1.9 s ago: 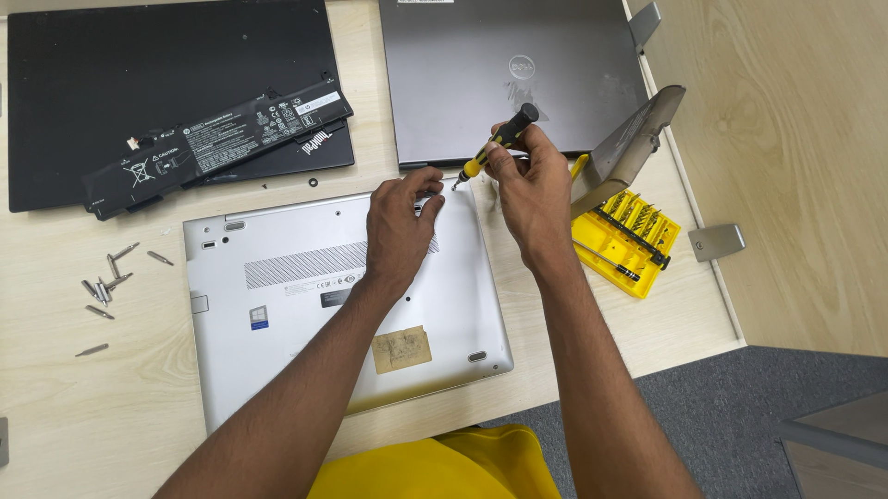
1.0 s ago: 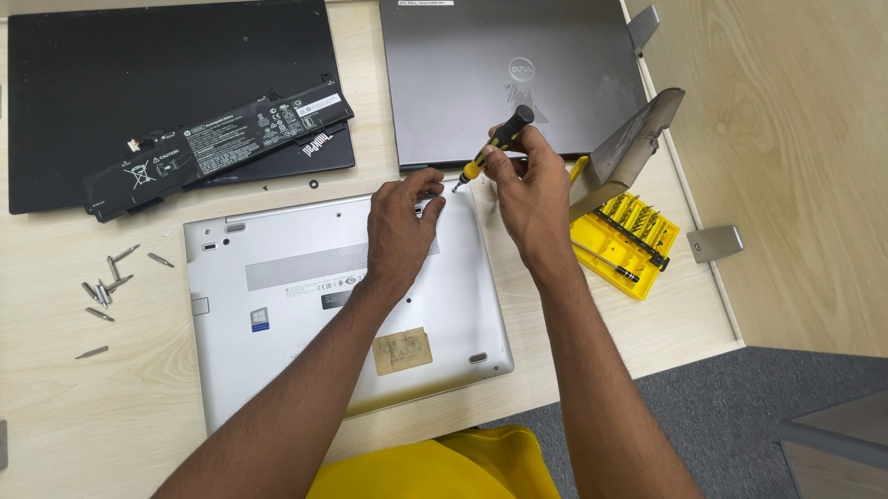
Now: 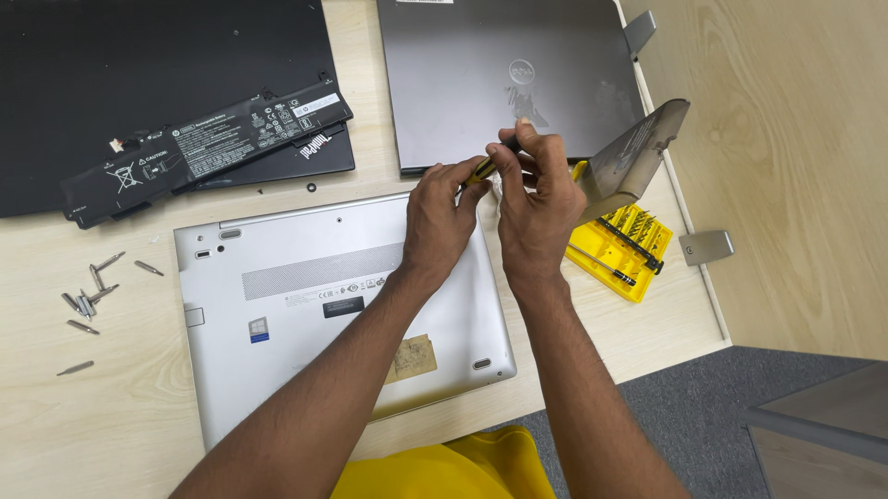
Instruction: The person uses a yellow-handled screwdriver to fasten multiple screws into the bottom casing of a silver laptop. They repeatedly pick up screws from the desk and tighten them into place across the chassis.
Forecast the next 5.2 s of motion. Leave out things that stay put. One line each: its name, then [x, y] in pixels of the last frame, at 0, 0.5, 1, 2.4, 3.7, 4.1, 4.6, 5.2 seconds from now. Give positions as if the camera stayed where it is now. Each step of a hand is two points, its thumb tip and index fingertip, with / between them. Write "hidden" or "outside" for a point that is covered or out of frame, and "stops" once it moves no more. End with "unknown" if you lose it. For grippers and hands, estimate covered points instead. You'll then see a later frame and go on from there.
left hand: [485, 186]/[482, 159] [479, 184]/[479, 167] [475, 179]/[476, 160] [479, 183]/[477, 161] [483, 181]/[469, 146] [469, 177]/[468, 151] [473, 174]/[473, 151] [488, 183]/[464, 156]
right hand: [495, 149]/[512, 130] [486, 160]/[495, 130] [486, 155]/[497, 122] [477, 138]/[503, 125] [482, 130]/[494, 117] [496, 136]/[504, 104] [494, 129]/[503, 107] [480, 143]/[505, 117]

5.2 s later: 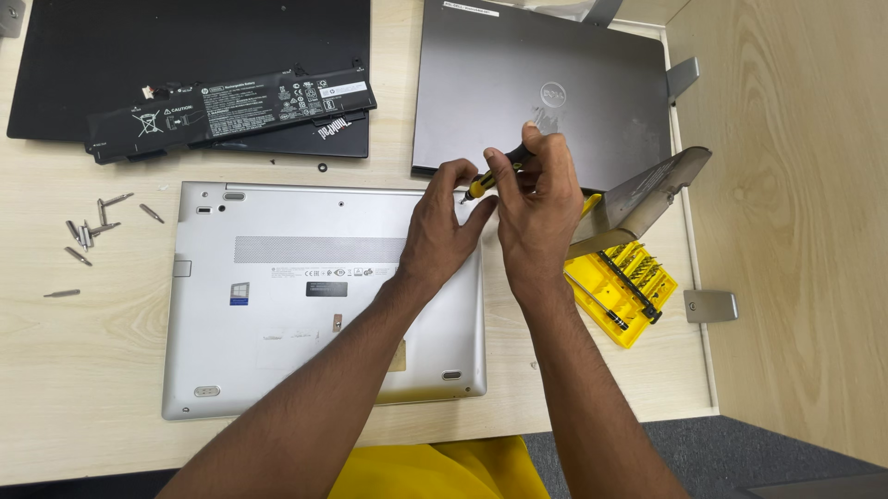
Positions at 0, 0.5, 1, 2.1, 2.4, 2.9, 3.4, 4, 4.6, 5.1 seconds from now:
yellow and black screwdriver: [497, 172] [497, 168] [496, 171] [502, 168] [491, 164] [490, 165] [482, 163] [491, 164] [491, 161] [526, 140]
left hand: [493, 198]/[474, 168] [485, 203]/[473, 180] [481, 201]/[479, 181] [487, 194]/[481, 178] [477, 187]/[483, 168] [472, 195]/[473, 172] [469, 192]/[474, 167] [465, 193]/[472, 168] [471, 193]/[474, 169] [476, 218]/[481, 177]
right hand: [490, 156]/[519, 135] [499, 146]/[519, 133] [495, 149]/[519, 136] [505, 148]/[524, 131] [499, 145]/[513, 119] [486, 138]/[511, 133] [489, 151]/[496, 118] [494, 147]/[509, 131] [491, 156]/[516, 127] [516, 143]/[533, 92]

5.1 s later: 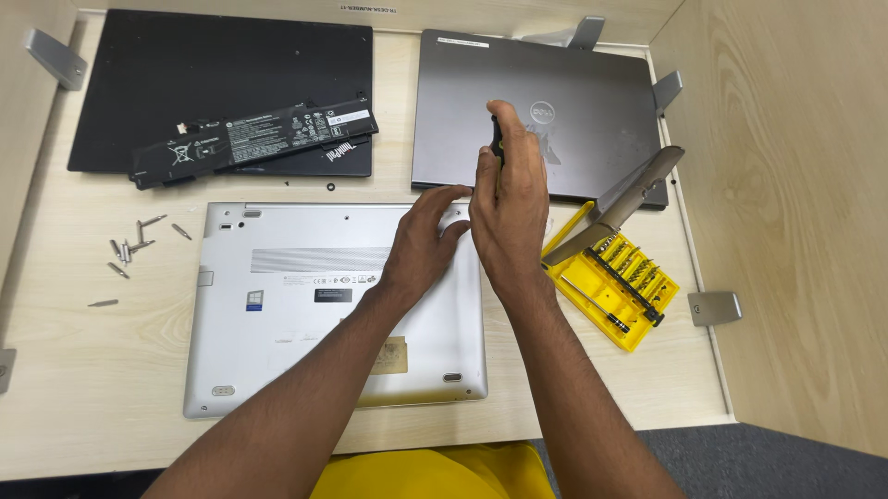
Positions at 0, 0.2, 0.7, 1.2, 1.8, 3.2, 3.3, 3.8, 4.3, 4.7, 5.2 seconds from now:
yellow and black screwdriver: [497, 146] [458, 183] [429, 230] [426, 227] [429, 225] [423, 185] [423, 182] [414, 178] stops
left hand: [467, 223]/[469, 186] [406, 211]/[406, 192] [286, 196]/[268, 202] [277, 193]/[270, 204] [282, 192]/[275, 196] [351, 212]/[352, 204] [346, 211]/[345, 201] [344, 214]/[342, 200] [349, 218]/[347, 205] [353, 223]/[350, 206] [354, 227]/[355, 210]
right hand: [489, 149]/[498, 103] [457, 198]/[453, 168] [421, 241]/[424, 226] [414, 238]/[418, 222] [415, 235]/[421, 219] [448, 146]/[455, 140] [453, 145]/[463, 141] [447, 148]/[459, 142] [438, 147]/[453, 139] [438, 147]/[453, 138] [428, 144]/[440, 133]

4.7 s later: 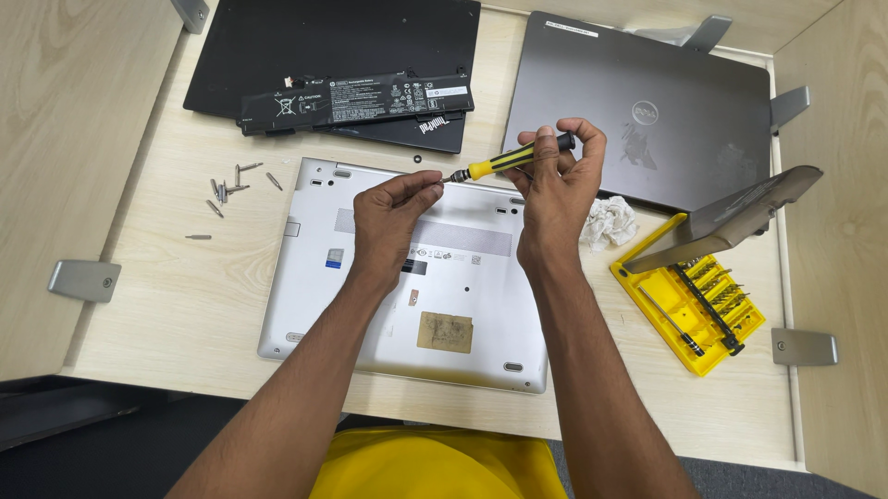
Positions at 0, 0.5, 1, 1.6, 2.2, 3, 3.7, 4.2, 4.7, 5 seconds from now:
yellow and black screwdriver: [509, 159] [508, 157] [505, 156] [497, 160] [476, 159] [433, 153] [428, 141] [428, 145] [422, 140] [433, 144]
tiny dark screw: [443, 182] [444, 185] [444, 183] [437, 187] [420, 188] [414, 187] hidden hidden [406, 181] [409, 182]
left hand: [440, 194]/[440, 177] [440, 197]/[443, 181] [440, 201]/[441, 180] [407, 201]/[411, 179] [401, 201]/[406, 178] [406, 198]/[412, 175] [426, 176]/[429, 163] [424, 178]/[425, 158] [392, 185]/[400, 143] [429, 184]/[426, 149]
right hand: [544, 132]/[559, 125] [536, 127]/[549, 118] [533, 124]/[546, 115] [526, 129]/[539, 120] [499, 129]/[511, 122] [429, 131]/[439, 112] [420, 140]/[431, 98] [420, 133]/[439, 115] [435, 126]/[437, 118] [427, 123]/[444, 117]

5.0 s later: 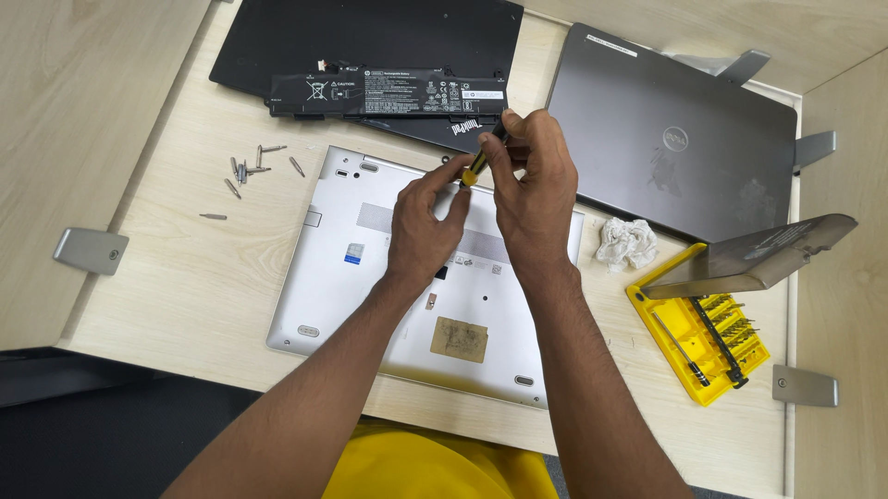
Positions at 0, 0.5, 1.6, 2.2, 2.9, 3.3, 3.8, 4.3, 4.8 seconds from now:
left hand: [467, 194]/[469, 158] [481, 200]/[470, 161] [435, 213]/[457, 163] [463, 190]/[464, 160] [461, 200]/[462, 174] [461, 201]/[461, 173] [457, 196]/[460, 166] stops
right hand: [484, 137]/[502, 132] [476, 141]/[501, 139] [481, 129]/[505, 134] [477, 135]/[496, 133] [470, 141]/[500, 141] stops

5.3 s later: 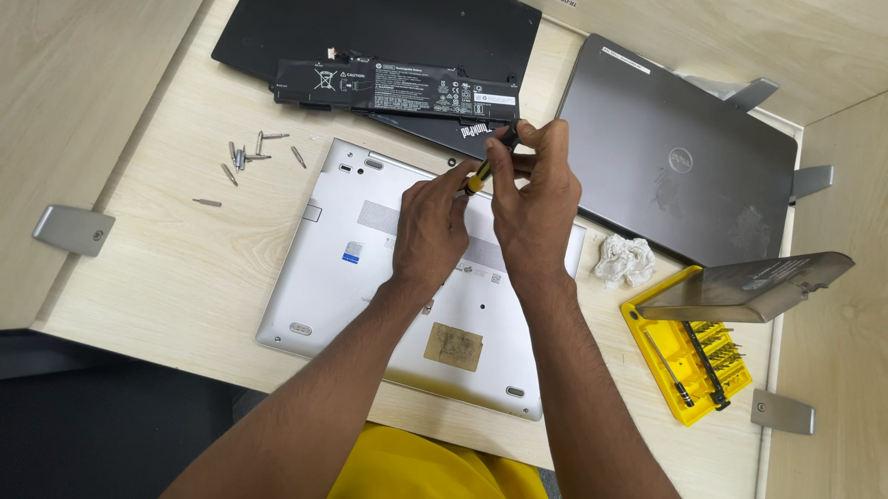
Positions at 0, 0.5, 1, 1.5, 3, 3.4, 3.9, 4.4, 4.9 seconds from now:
left hand: [463, 200]/[468, 162] [463, 198]/[469, 158] [464, 204]/[469, 162] [471, 209]/[468, 161] [460, 197]/[469, 174] [483, 201]/[475, 166] [480, 197]/[476, 160] [470, 190]/[470, 161] [424, 175]/[440, 161]
right hand: [489, 141]/[520, 145] [487, 142]/[518, 141] [488, 145]/[518, 148] [486, 145]/[522, 152] [475, 143]/[513, 107] [478, 160]/[508, 135] [494, 148]/[518, 135] [498, 147]/[519, 133] [505, 143]/[508, 131]

